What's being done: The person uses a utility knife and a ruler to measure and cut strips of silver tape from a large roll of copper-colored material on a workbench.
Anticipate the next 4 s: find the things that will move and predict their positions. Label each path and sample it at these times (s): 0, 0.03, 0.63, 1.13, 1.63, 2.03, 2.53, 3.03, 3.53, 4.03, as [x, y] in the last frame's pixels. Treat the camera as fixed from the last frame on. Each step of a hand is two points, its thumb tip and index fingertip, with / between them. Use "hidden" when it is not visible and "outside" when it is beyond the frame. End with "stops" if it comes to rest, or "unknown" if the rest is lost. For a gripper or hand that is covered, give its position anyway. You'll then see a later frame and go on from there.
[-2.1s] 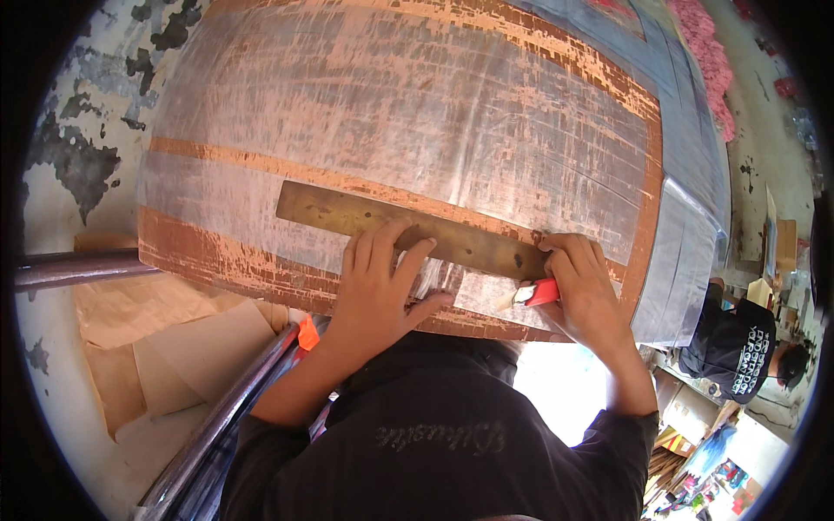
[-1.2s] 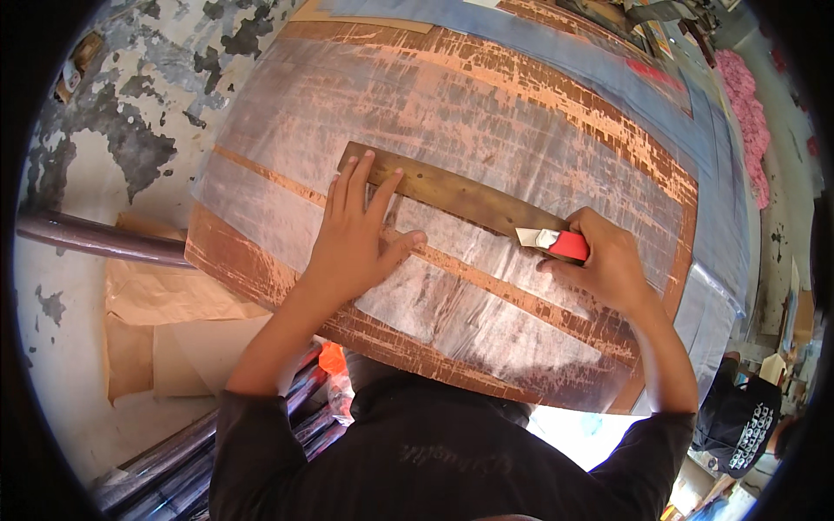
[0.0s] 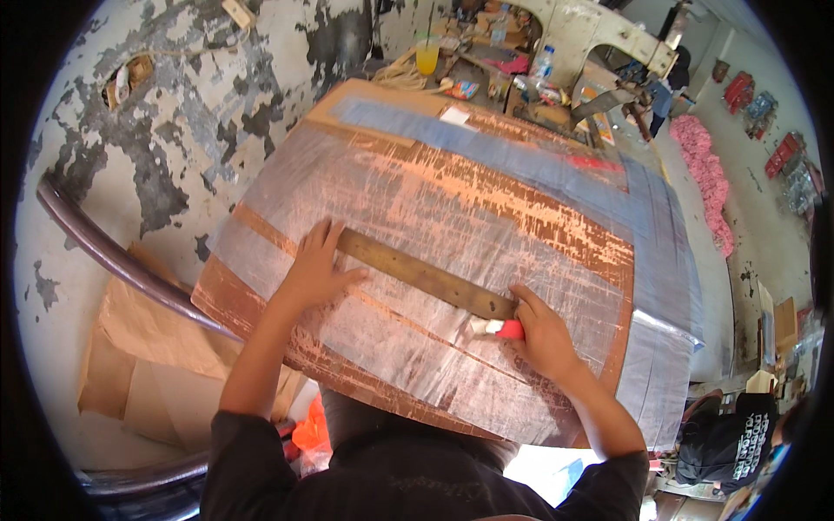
brass-colored metal ruler: [425, 277] [426, 278] [445, 289] [445, 289] [445, 289] [445, 289] [445, 289] [445, 289] [443, 297] [435, 304]
red utility knife: [503, 328] [507, 334] [469, 411] [454, 409] [480, 415] [547, 410] [660, 155] [587, 297] [556, 344] [523, 393]
translucent plastic strip: [380, 341] [380, 341] [380, 347] [335, 336] [301, 331] [337, 297] [498, 109] hidden hidden hidden
wide translucent plastic sheet: [430, 224] [430, 224] [430, 224] [430, 224] [430, 224] [430, 224] [430, 224] [430, 224] [449, 258] [430, 263]
left hand: [363, 276]/[337, 225] [356, 276]/[332, 226] [252, 239]/[229, 225] [186, 212]/[190, 209] [103, 212]/[109, 196] [132, 176]/[140, 165] [278, 64]/[275, 68] [304, 206]/[302, 207] [412, 346]/[404, 305] [389, 293]/[363, 253]
right hand: [498, 343]/[515, 315] [500, 345]/[516, 318] [469, 420]/[478, 399] [444, 424]/[469, 399] [465, 423]/[487, 402] [538, 412]/[544, 407] [651, 173]/[658, 166] [580, 300]/[589, 289] [560, 351]/[568, 337] [514, 383]/[535, 378]

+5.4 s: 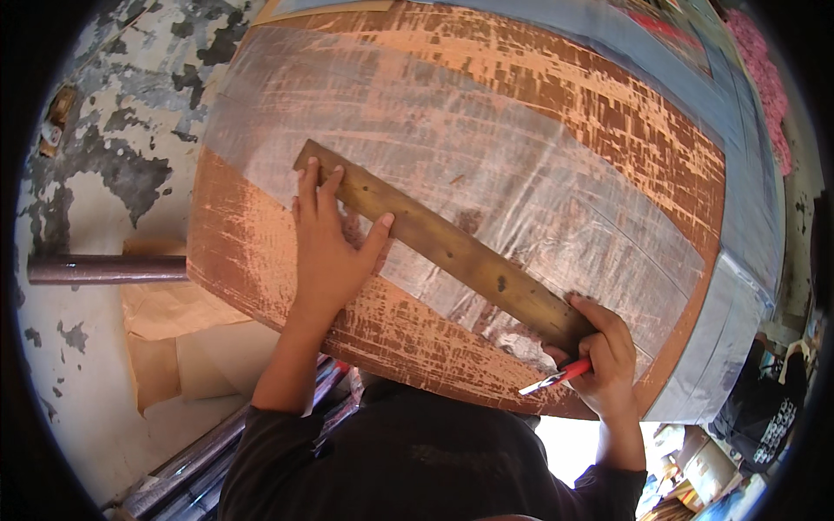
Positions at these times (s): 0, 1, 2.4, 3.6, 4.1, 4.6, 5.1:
brass-colored metal ruler: [443, 244] [444, 250] [437, 224] [448, 237] [447, 226] [454, 224] [458, 225]
red utility knife: [564, 374] [561, 381] [390, 168] hidden hidden hidden [565, 285]
left hand: [384, 223]/[335, 169] [412, 241]/[332, 170] [461, 262]/[356, 177] [460, 261]/[366, 175] [459, 262]/[356, 178] stops
right hand: [548, 353]/[586, 353] [552, 352]/[584, 358] [407, 191]/[411, 170] [384, 185]/[353, 150] [466, 239]/[420, 178] [550, 285]/[500, 229] [624, 330]/[572, 281]

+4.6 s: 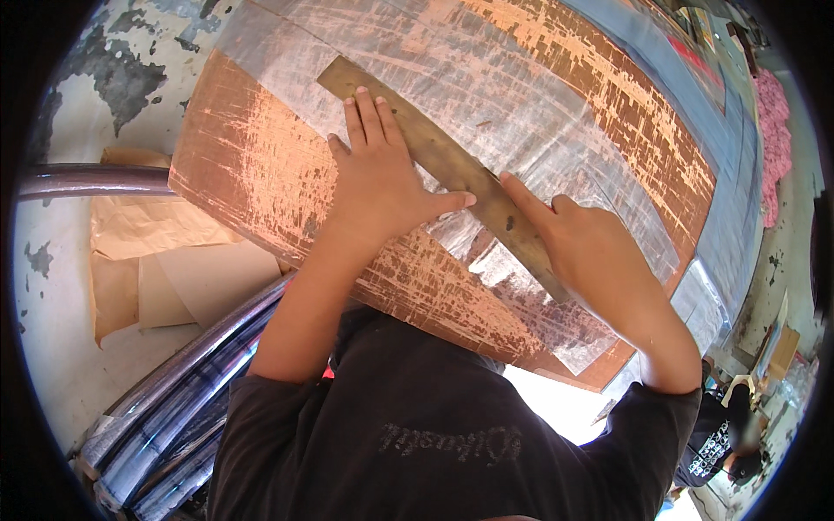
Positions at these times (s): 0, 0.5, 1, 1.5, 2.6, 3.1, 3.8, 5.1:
brass-colored metal ruler: [456, 169] [459, 171] [452, 169] hidden [455, 159] [545, 158] [553, 170] [522, 154]
red utility knife: hidden [559, 245] [505, 176] [498, 183] [563, 257] [634, 273] [571, 350] [618, 209]
translucent plastic strip: hidden [423, 184] [423, 184] [423, 184] [413, 178] [385, 191] [392, 214] hidden
wide translucent plastic sheet: [482, 111] [482, 111] [482, 111] [482, 111] [482, 111] [494, 82] [492, 97] [498, 88]
right hand: [549, 240]/[515, 179] [604, 298]/[568, 242] [534, 229]/[512, 158] [549, 246]/[519, 186] [549, 279]/[573, 260] [611, 288]/[634, 271] [536, 364]/[570, 349] [599, 226]/[626, 207]

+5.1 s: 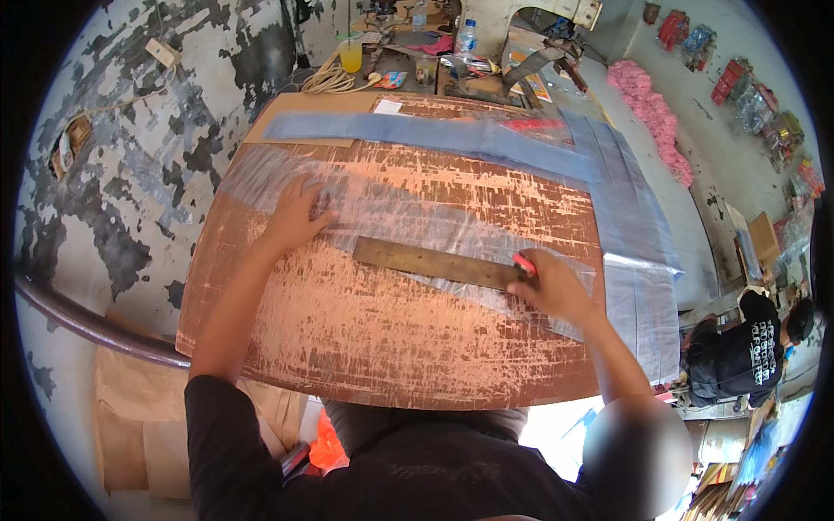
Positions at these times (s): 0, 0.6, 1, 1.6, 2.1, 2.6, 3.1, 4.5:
brass-colored metal ruler: [443, 266] [428, 308] [421, 322] stops
red utility knife: [524, 263] [515, 329] [511, 360] [506, 355] [509, 356] [511, 357] stops
wide translucent plastic sheet: [410, 229] [396, 261] [386, 277] stops
left hand: [333, 213]/[319, 178] [308, 251]/[289, 213] [293, 280]/[285, 265] [315, 309]/[312, 301] [322, 309]/[317, 302] stops
right hand: [516, 281]/[530, 259] [504, 349]/[518, 317] [504, 356]/[521, 346] [505, 353]/[521, 346] [505, 354]/[524, 345] [506, 353]/[523, 345] [506, 354]/[523, 348] [499, 355]/[522, 351]

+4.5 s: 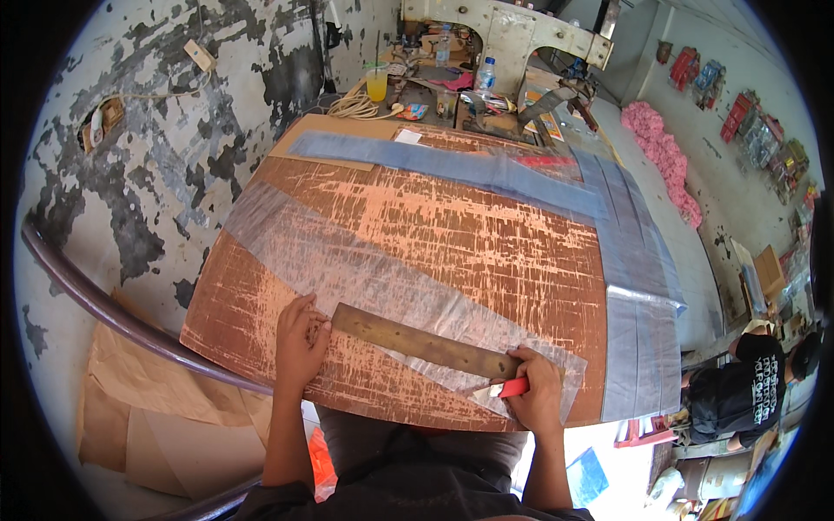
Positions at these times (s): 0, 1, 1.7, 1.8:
brass-colored metal ruler: [422, 345] [423, 344] [406, 319] [405, 319]
red utility knife: [508, 388] [507, 403] [472, 390] [474, 391]
left hand: [324, 327]/[320, 321] [326, 327]/[319, 311] [360, 309]/[337, 275] [359, 309]/[336, 274]
right hand: [499, 381]/[521, 377] [497, 388]/[521, 382] [468, 376]/[489, 364] [469, 378]/[491, 366]

